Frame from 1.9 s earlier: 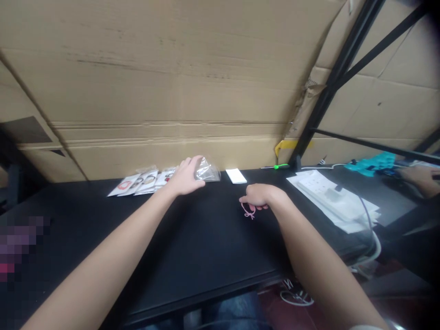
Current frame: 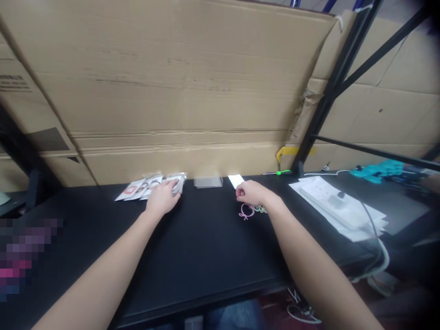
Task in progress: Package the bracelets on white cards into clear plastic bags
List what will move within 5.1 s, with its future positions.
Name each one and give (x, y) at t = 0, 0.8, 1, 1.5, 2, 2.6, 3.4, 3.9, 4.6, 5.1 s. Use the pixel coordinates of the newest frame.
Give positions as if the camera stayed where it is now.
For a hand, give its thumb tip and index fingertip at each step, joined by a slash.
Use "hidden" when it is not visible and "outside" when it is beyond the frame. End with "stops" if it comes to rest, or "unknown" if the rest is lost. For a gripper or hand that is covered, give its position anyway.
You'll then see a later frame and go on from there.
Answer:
clear plastic bag: (175, 184) (209, 183) (214, 189) (209, 197) (206, 197) (209, 199) (211, 196) (211, 195) (209, 201) (211, 204)
white backing card: (175, 185) (208, 183) (213, 190) (209, 198) (207, 197) hidden hidden (235, 180) stops
black bracelet with red charm: hidden (208, 183) (214, 191) (206, 205) (205, 204) (208, 202) (207, 202) (208, 202) (210, 204) (212, 205)
left hand: (179, 191)/(178, 181) (195, 191)/(203, 189) (203, 202)/(210, 200) (210, 208)/(208, 182) (207, 206)/(207, 182) (209, 206)/(209, 182) (209, 207)/(208, 184) (208, 209)/(209, 185) (208, 210)/(214, 189) (210, 215)/(213, 194)
right hand: (242, 199)/(241, 200) (224, 194)/(222, 185) (220, 186)/(221, 183) (222, 191)/(221, 188) (215, 193)/(216, 197) unknown

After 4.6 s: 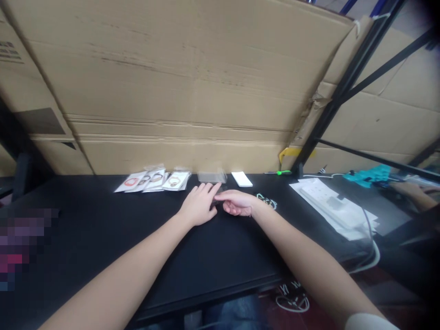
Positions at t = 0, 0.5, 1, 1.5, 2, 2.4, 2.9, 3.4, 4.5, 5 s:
clear plastic bag: (217, 196) (219, 199) (212, 168) (218, 177) (218, 176) (212, 177) (212, 177) (212, 177) hidden hidden
black bracelet with red charm: (216, 199) (217, 201) (251, 204) hidden hidden hidden hidden hidden hidden hidden
clear plastic bag: (177, 180) (177, 180) (177, 180) (177, 180) (177, 180) (183, 177) (192, 179) (215, 195) (211, 192) (212, 192)
white backing card: (176, 181) (176, 181) (176, 181) (176, 181) (176, 181) (183, 178) (192, 180) (215, 195) (210, 192) (211, 192)
left hand: (215, 205)/(222, 185) (217, 211)/(219, 189) (210, 178)/(210, 159) (213, 185)/(212, 180) (213, 183)/(215, 175) (187, 182)/(179, 178) (194, 172)/(197, 170) (218, 209)/(213, 190) (214, 202)/(207, 182) (207, 202)/(210, 183)
right hand: (215, 198)/(213, 202) (231, 215)/(226, 209) (246, 198)/(252, 197) (217, 190)/(222, 182) (220, 191)/(225, 184) (225, 192)/(229, 185) (224, 185)/(227, 176) (222, 205)/(220, 195) (227, 188)/(226, 191) (219, 193)/(220, 190)

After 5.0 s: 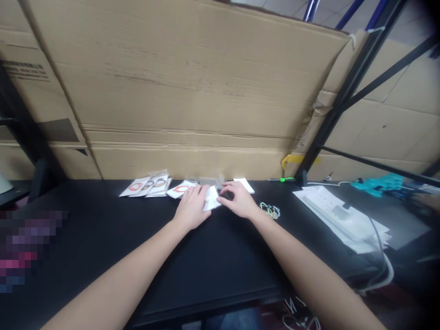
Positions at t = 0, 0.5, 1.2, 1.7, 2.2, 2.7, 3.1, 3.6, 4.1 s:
white backing card: (212, 198) (212, 200) (214, 199) (215, 198) (215, 199) (217, 202) (223, 192) (245, 182) (241, 183)
right hand: (219, 199)/(221, 196) (219, 200)/(222, 199) (218, 199)/(222, 198) (224, 195)/(222, 198) (224, 194)/(222, 199) (222, 202)/(223, 205) (231, 191)/(229, 192) (244, 177)/(247, 175) (237, 187)/(245, 177)

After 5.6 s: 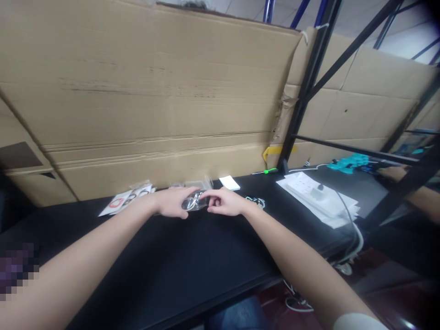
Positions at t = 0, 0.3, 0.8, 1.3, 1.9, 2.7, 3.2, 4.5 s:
clear plastic bag: (196, 201) (196, 204) (190, 172) (201, 185) (201, 185) (201, 184) (200, 185) hidden
beige cord bracelet: (193, 202) (194, 205) (229, 212) (230, 213) (230, 213) (230, 213) (229, 212) hidden
clear plastic bag: (166, 198) (166, 198) (166, 198) (166, 198) (166, 198) (166, 198) hidden (199, 200)
white backing card: (165, 199) (165, 199) (165, 199) (165, 199) (165, 199) (165, 199) hidden (198, 201)
red cord bracelet: (167, 197) (167, 197) (167, 197) (167, 197) (167, 197) (167, 197) hidden (190, 208)
left hand: (185, 215)/(202, 189) (189, 215)/(205, 189) (191, 183)/(190, 163) (198, 194)/(197, 187) (206, 196)/(204, 187) (206, 197)/(207, 188) (185, 191)/(177, 180) (198, 213)/(196, 189)
right hand: (210, 213)/(199, 201) (208, 218)/(197, 209) (231, 219)/(238, 214) (206, 201)/(209, 186) (206, 197)/(211, 185) (207, 200)/(207, 189) (223, 219)/(220, 208) (211, 195)/(208, 196)

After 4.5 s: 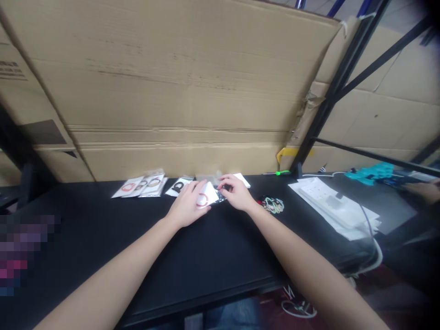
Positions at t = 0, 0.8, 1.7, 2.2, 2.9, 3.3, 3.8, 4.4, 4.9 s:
clear plastic bag: (209, 193) (205, 197) (208, 195) (206, 196) (207, 200) (208, 201) (210, 202) (205, 211) (202, 203)
white backing card: (209, 193) (215, 187) (235, 178) (239, 180) stops
red cord bracelet: (201, 200) (201, 200) (205, 204) (207, 204) (210, 209) (253, 213) (250, 213) stops
left hand: (208, 206)/(207, 182) (208, 204)/(204, 183) (209, 207)/(207, 184) (209, 209)/(204, 185) (210, 216)/(209, 189) (213, 218)/(207, 190) (213, 218)/(211, 194) (203, 199)/(204, 190) (203, 189)/(206, 183)
right hand: (222, 189)/(219, 190) (226, 186)/(225, 187) (232, 182)/(241, 173) (221, 213)/(211, 206) (217, 218)/(215, 214) (239, 209)/(255, 215) (218, 197)/(222, 203) (216, 193)/(216, 198) (215, 194)/(217, 200)

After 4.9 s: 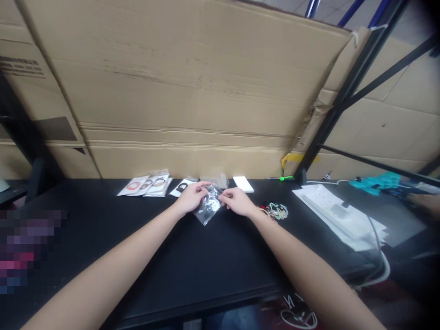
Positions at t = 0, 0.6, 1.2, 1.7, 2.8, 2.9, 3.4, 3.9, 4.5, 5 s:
clear plastic bag: (208, 205) (220, 179) (223, 181) (225, 181) (216, 181) stops
clear plastic bag: (181, 188) (181, 188) (181, 188) (181, 188) (213, 205) (213, 204) stops
white backing card: (181, 189) (181, 189) (181, 189) (181, 189) (213, 205) (212, 203) (213, 203) (212, 203) (220, 192) (220, 190)
thick black bracelet: (182, 187) hidden hidden hidden (205, 204) (204, 203) (206, 203) (206, 204) (213, 202) (212, 202)
left hand: (209, 191)/(212, 185) (215, 184)/(216, 171) (217, 186)/(219, 183) (221, 189)/(227, 186) (211, 210)/(212, 206) (210, 206)/(212, 201) (208, 207)/(213, 201) (213, 215)/(213, 191) (212, 212)/(212, 188) (213, 211)/(211, 187)
right hand: (220, 197)/(222, 202) (232, 191)/(235, 194) (231, 196)/(234, 192) (224, 199)/(226, 190) (223, 203)/(223, 204) (226, 205)/(224, 203) (222, 204)/(223, 210) (223, 206)/(226, 209) (229, 192)/(237, 198) (228, 195)/(235, 198)

